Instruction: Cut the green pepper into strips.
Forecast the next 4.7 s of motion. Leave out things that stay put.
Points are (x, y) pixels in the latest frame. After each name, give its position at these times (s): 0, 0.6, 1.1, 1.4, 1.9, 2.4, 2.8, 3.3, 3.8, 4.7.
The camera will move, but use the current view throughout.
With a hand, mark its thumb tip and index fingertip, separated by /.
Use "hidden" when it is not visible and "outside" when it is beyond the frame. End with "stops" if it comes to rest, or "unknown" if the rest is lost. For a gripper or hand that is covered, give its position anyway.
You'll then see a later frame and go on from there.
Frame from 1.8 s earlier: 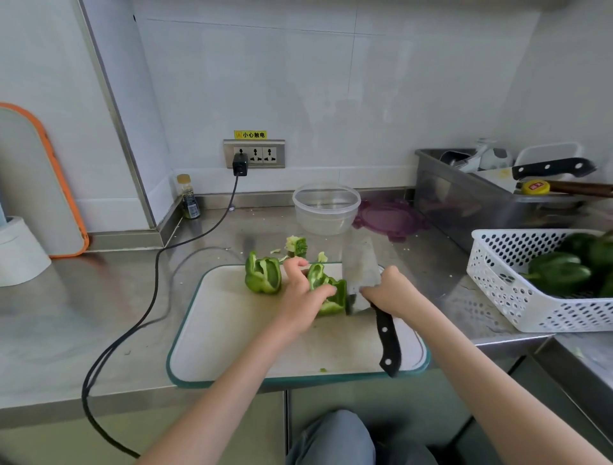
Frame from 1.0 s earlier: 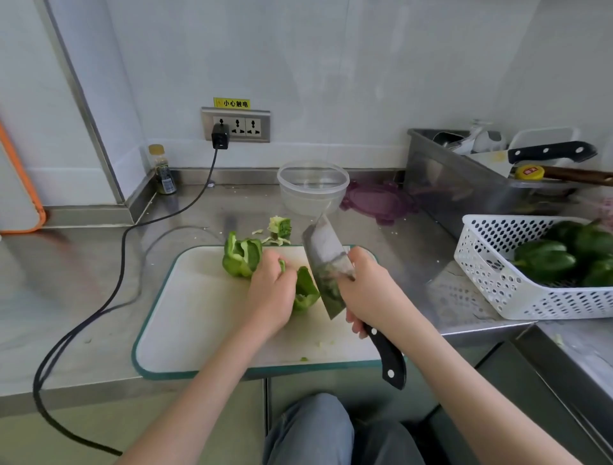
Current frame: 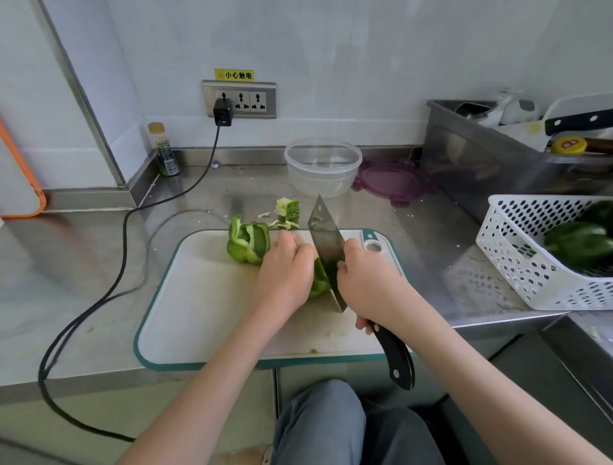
cleaver with black handle: (331, 259) (319, 246) (329, 254) (336, 259) (340, 257) (340, 259) (359, 249) (363, 251) (349, 255) (325, 250)
green pepper half: (317, 277) (311, 284) (292, 298) (259, 296) (259, 296) (259, 296) (306, 274) (326, 268) (313, 272) (311, 273)
green pepper half: (248, 241) (248, 241) (248, 241) (248, 241) (234, 244) (226, 250) stops
left hand: (303, 245)/(305, 248) (291, 254)/(299, 258) (284, 245)/(291, 253) (258, 244)/(255, 228) (221, 245)/(230, 225) (296, 295)/(269, 260) (312, 289)/(320, 276) (342, 287)/(322, 223) (329, 289)/(307, 238) (333, 297)/(307, 238)
right hand: (346, 260)/(344, 266) (335, 266)/(335, 254) (348, 267)/(345, 264) (356, 260)/(352, 259) (358, 263)/(356, 258) (355, 266)/(355, 260) (374, 250)/(370, 252) (374, 245)/(374, 255) (365, 253)/(359, 253) (340, 258)/(340, 265)

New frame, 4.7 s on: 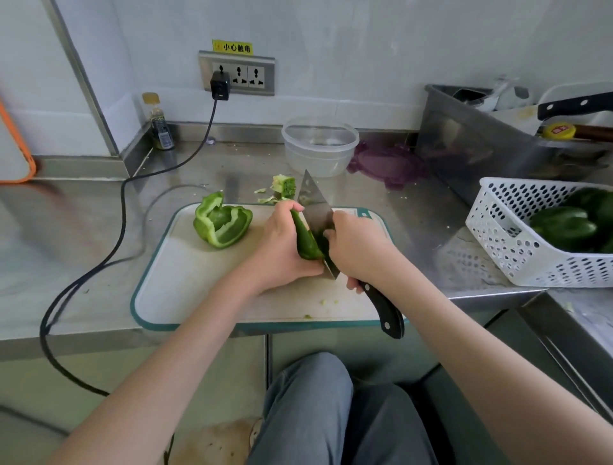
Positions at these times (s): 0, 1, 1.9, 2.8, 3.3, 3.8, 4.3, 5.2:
cleaver with black handle: (321, 222) (335, 222) (308, 216) (307, 219) (322, 230) (326, 223) (315, 224) (306, 220)
green pepper half: (307, 240) (298, 245) (299, 245) (287, 241) (290, 250) stops
left hand: (327, 267)/(303, 211) (317, 268)/(295, 211) (323, 273)/(296, 212) (307, 258)/(279, 204) (308, 266)/(291, 208) (313, 245)/(289, 216) (316, 250)/(292, 215) (317, 256)/(292, 217)
right hand: (335, 230)/(335, 237) (355, 225)/(354, 230) (323, 237)/(323, 244) (326, 234)/(326, 240) (328, 225)/(334, 239) (332, 212)/(343, 228) (323, 228)/(329, 229) (315, 232)/(323, 229)

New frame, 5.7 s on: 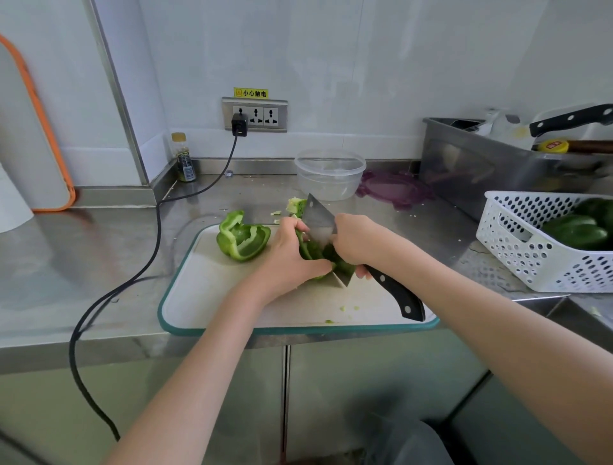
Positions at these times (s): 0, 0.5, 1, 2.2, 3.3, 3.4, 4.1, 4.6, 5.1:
cleaver with black handle: (326, 234) (350, 232) (335, 234) (314, 229) (340, 234) (337, 232) (329, 233) (355, 219) (344, 231)
green pepper half: (310, 250) (311, 251) (313, 252) (302, 244) (326, 258) (326, 259) (325, 261) (320, 252) (322, 253)
green pepper strips: hidden (348, 263) hidden hidden hidden hidden hidden (372, 264) (372, 264)
left hand: (330, 262)/(307, 231) (334, 241)/(304, 218) (339, 267)/(310, 228) (331, 259)/(298, 218) (348, 278)/(320, 240) (347, 277)/(319, 240) (337, 266)/(311, 236) (339, 272)/(312, 228) (341, 269)/(311, 228)
right hand: (339, 243)/(343, 243) (357, 228)/(363, 223) (341, 231)/(346, 227) (327, 233)/(333, 239) (351, 238)/(356, 243) (355, 239)/(353, 240) (346, 241)/(349, 248) (361, 210)/(370, 212) (350, 227)/(357, 235)

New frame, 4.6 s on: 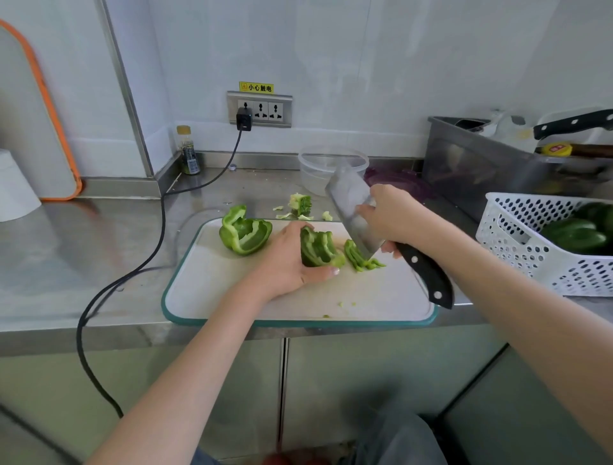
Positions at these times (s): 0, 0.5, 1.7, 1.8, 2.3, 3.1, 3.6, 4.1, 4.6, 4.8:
cleaver with black handle: (356, 217) (345, 229) (353, 235) (355, 232) (348, 231) (330, 231) (361, 235) (343, 227) (340, 232) (334, 231)
left hand: (338, 269)/(313, 225) (341, 266)/(313, 224) (336, 264)/(312, 228) (337, 266)/(315, 227) (333, 255)/(313, 220) (335, 262)/(315, 222) stops
right hand: (362, 208)/(371, 210) (351, 224)/(358, 232) (368, 232)/(368, 241) (364, 224)/(372, 236) (353, 222)/(358, 230) (346, 238)/(349, 245) (370, 228)/(376, 236) (342, 220)/(348, 214) (346, 220)/(354, 233) (347, 236)/(347, 243)

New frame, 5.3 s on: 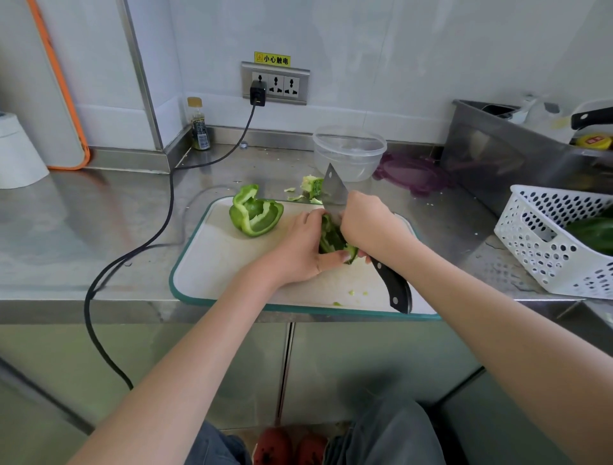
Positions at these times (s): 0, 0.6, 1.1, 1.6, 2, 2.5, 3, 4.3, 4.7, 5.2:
cleaver with black handle: (336, 205) (341, 214) (347, 219) (368, 212) (356, 218) (343, 217) (327, 203) (369, 216) (358, 221) (337, 213)
left hand: (348, 253)/(330, 215) (344, 258)/(328, 214) (339, 265)/(325, 208) (344, 260)/(331, 203) (349, 258)/(330, 209) (348, 260)/(331, 209) (343, 260)/(332, 212) (348, 266)/(330, 216) stops
right hand: (354, 222)/(351, 220) (359, 225)/(359, 235) (361, 224)/(363, 229) (375, 202)/(381, 207) (360, 210)/(369, 222) (352, 223)/(354, 223) (349, 217)/(349, 225) (374, 202)/(381, 203) (362, 212)/(372, 227) (354, 227)/(357, 223)

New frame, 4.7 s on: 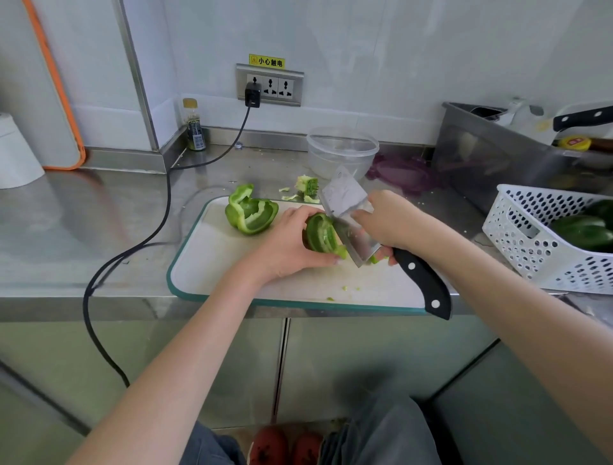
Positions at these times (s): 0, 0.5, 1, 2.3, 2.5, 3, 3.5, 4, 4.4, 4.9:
cleaver with black handle: (351, 219) (331, 212) (341, 215) (325, 209) (324, 208) (374, 214) (340, 221) (330, 213) (326, 212) (333, 219)
green pepper strips: (374, 259) (374, 259) (374, 259) hidden hidden (369, 244) hidden hidden hidden hidden
left hand: (348, 262)/(329, 217) (344, 261)/(322, 219) (346, 259)/(321, 220) (336, 263)/(322, 219) (339, 262)/(322, 219) (349, 261)/(324, 214) (317, 235)/(317, 208) (319, 239)/(319, 221) (315, 243)/(319, 221) (305, 236)/(312, 215)
right hand: (355, 211)/(364, 225) (347, 226)/(350, 221) (357, 217)/(357, 222) (342, 227)/(340, 223) (340, 220)/(338, 220) (381, 206)/(386, 218) (348, 222)/(348, 228) (345, 230)/(342, 223) (341, 222)/(343, 233) (352, 224)/(350, 229)

